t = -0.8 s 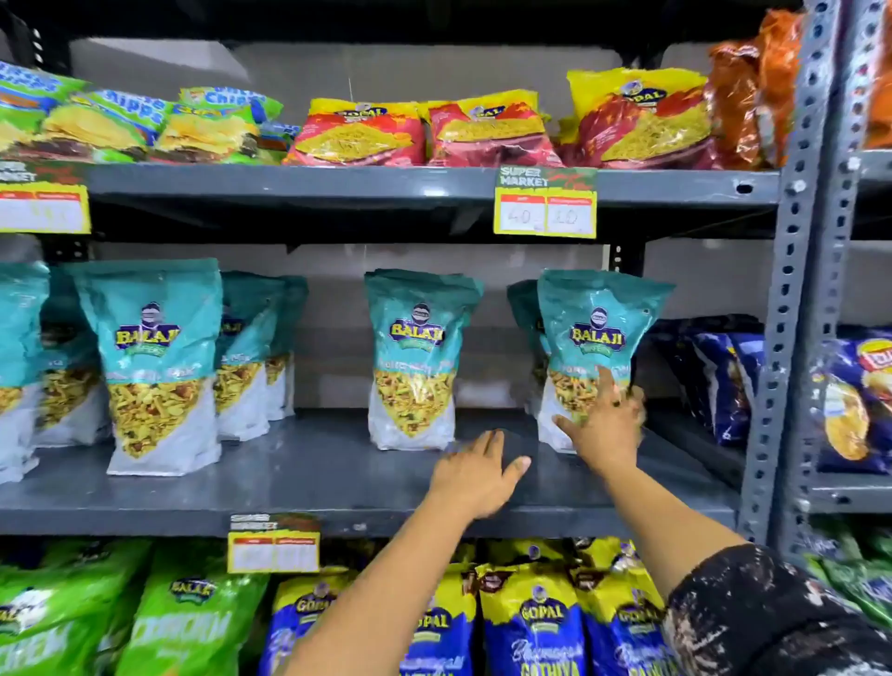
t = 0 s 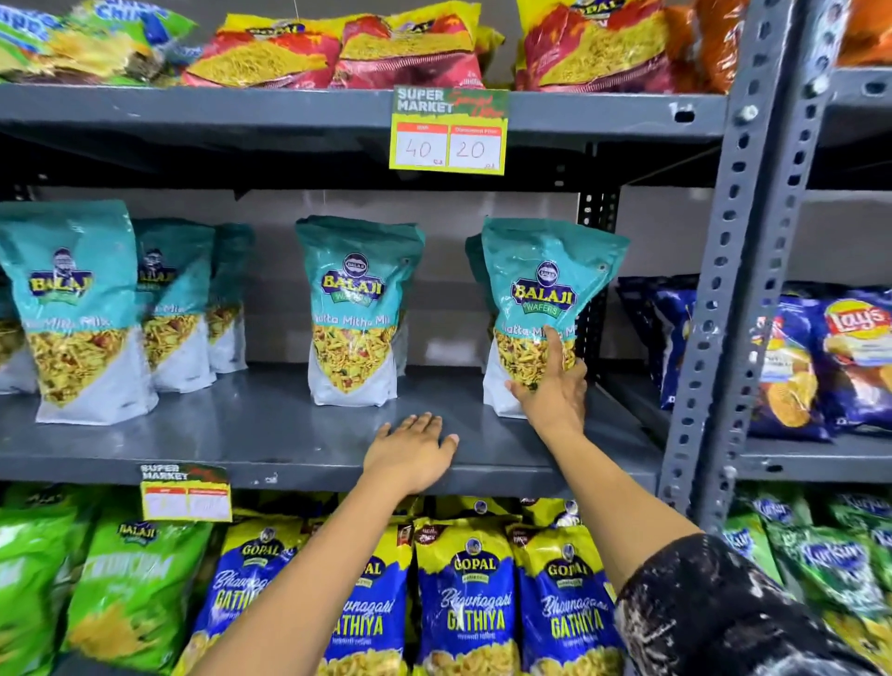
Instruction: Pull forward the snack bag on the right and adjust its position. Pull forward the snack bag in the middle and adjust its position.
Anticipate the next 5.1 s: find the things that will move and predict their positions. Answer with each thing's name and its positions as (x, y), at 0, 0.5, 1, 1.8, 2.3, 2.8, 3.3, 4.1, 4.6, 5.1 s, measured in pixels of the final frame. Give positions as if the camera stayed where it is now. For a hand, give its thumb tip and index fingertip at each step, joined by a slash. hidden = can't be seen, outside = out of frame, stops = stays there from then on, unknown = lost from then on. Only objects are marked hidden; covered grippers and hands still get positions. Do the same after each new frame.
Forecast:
teal Balaji snack bag: (544, 318) (552, 326) (557, 329) (586, 333) stops
teal Balaji snack bag: (354, 314) (354, 314) (354, 314) (354, 314) (350, 313) (356, 313) (343, 320) (316, 333) (308, 333) (328, 327)
left hand: (451, 432)/(436, 413) (449, 434)/(436, 415) (449, 435)/(436, 415) (335, 436)/(332, 429) (275, 422)/(278, 403) stops
right hand: (512, 381)/(549, 329) (514, 404)/(560, 338) (515, 408)/(565, 342) (353, 385)/(391, 337) (308, 378)/(359, 318) (317, 380)/(357, 327) (300, 400)/(345, 338) (265, 428)/(316, 353) (275, 452)/(304, 362) (293, 430)/(323, 350)

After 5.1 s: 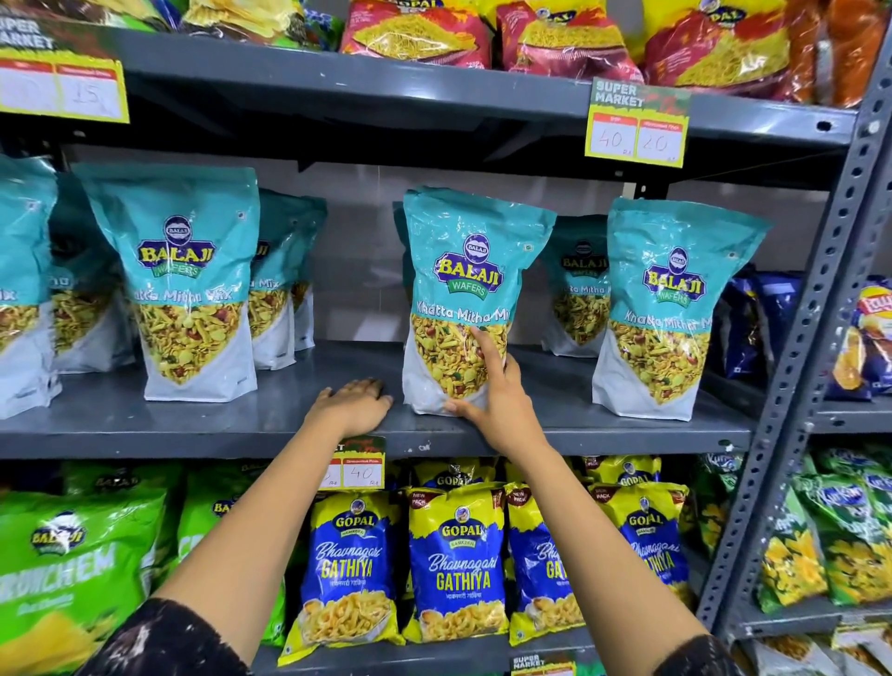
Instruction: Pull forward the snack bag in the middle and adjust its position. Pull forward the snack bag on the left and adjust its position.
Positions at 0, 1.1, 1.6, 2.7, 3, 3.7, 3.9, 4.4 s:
left hand: (389, 395)/(378, 378) (389, 396)/(378, 380) (389, 398)/(377, 381) (131, 401)/(134, 392) stops
right hand: (442, 400)/(474, 325) (419, 392)/(453, 324) (414, 394)/(457, 329) (144, 375)/(177, 293) (165, 374)/(188, 300) (168, 386)/(186, 306) stops

